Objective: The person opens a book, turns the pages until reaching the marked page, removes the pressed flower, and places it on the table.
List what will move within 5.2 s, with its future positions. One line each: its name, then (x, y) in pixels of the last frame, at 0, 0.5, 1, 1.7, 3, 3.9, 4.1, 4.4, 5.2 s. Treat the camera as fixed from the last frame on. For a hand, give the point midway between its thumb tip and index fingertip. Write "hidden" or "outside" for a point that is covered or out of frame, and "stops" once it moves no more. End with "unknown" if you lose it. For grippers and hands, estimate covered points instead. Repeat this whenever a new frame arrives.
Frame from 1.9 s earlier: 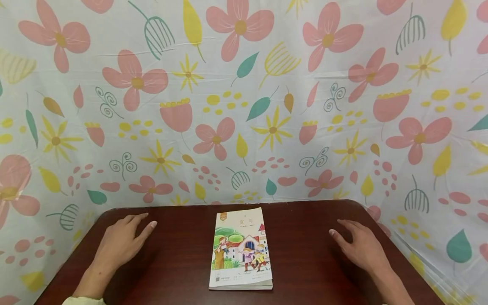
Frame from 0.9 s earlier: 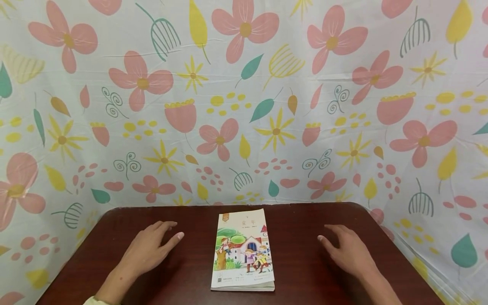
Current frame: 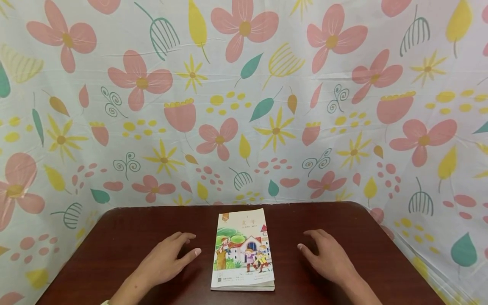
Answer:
illustrated paperback book: (242, 250) (242, 250) (242, 250) (243, 250) (240, 251) (234, 250) (229, 248) (225, 248) (222, 250)
left hand: (207, 243) (216, 254) (224, 264) (227, 270) (227, 271) (197, 222) (193, 219) (189, 223) (202, 252)
right hand: (309, 239) (296, 246) (285, 253) (275, 251) (248, 227) (217, 247) (213, 254) (218, 257) (250, 256)

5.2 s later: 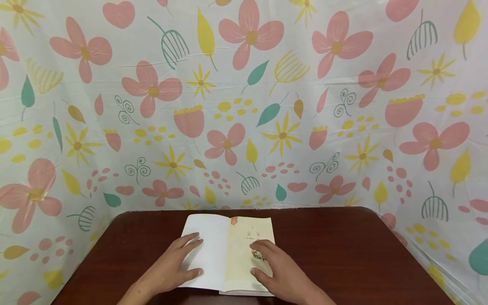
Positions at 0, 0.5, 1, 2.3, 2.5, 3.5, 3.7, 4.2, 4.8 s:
left hand: (210, 256) (210, 264) (211, 266) (211, 266) (211, 266) (208, 248) (201, 235) (186, 223) (204, 243)
right hand: (257, 260) (262, 274) (266, 280) (271, 267) (273, 251) (243, 269) (237, 279) (229, 298) (229, 304)

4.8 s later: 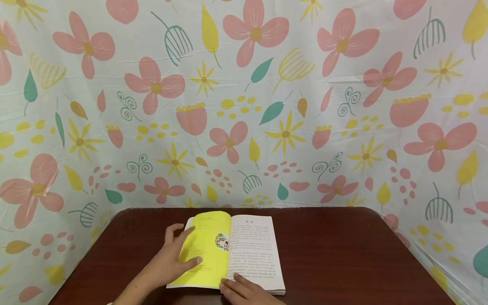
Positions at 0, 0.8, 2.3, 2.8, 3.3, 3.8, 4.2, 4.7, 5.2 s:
left hand: (206, 242) (211, 261) (211, 264) (210, 248) (198, 234) (196, 230) (210, 259) (211, 265) (211, 266)
right hand: (230, 303) (258, 278) (270, 246) (248, 262) (234, 286) (231, 299) (233, 299) (244, 286) (257, 283)

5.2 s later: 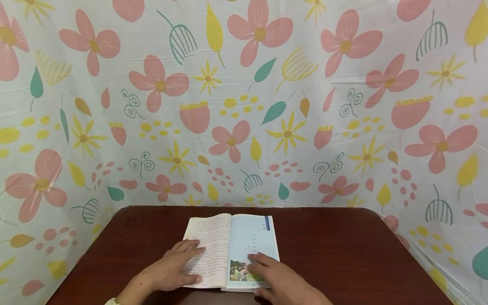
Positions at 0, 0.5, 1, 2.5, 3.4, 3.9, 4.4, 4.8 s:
right hand: (257, 281) (264, 279) (266, 281) (265, 252) (237, 290) (239, 295) (251, 281) (262, 275)

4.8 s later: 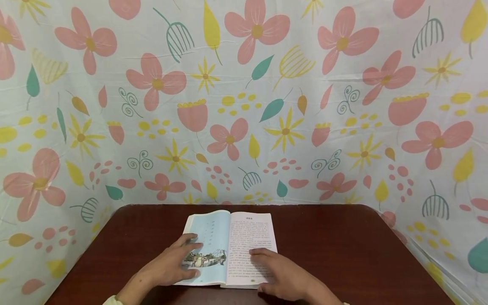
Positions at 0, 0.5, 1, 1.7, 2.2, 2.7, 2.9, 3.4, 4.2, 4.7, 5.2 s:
left hand: (210, 258) (210, 259) (210, 260) (210, 259) (210, 249) (200, 228) (193, 222) (207, 244) (209, 260) stops
right hand: (261, 272) (269, 277) (269, 259) (271, 238) (254, 255) (236, 282) (236, 292) (243, 293) (263, 275) (266, 276) (268, 259)

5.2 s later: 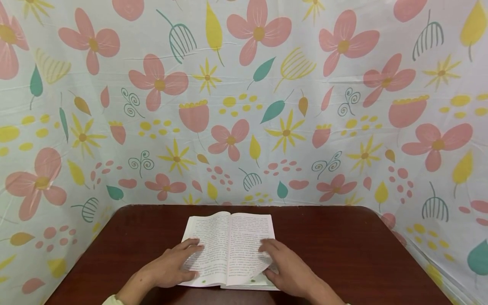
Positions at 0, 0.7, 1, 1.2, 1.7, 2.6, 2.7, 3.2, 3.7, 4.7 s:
left hand: (209, 261) (209, 258) (205, 237) (198, 229) (207, 239) (210, 262) (210, 262) (210, 262) (210, 258) (203, 230)
right hand: (269, 260) (261, 243) (246, 265) (239, 284) (236, 295) (263, 278) (264, 278) (270, 260) (256, 253) (240, 293)

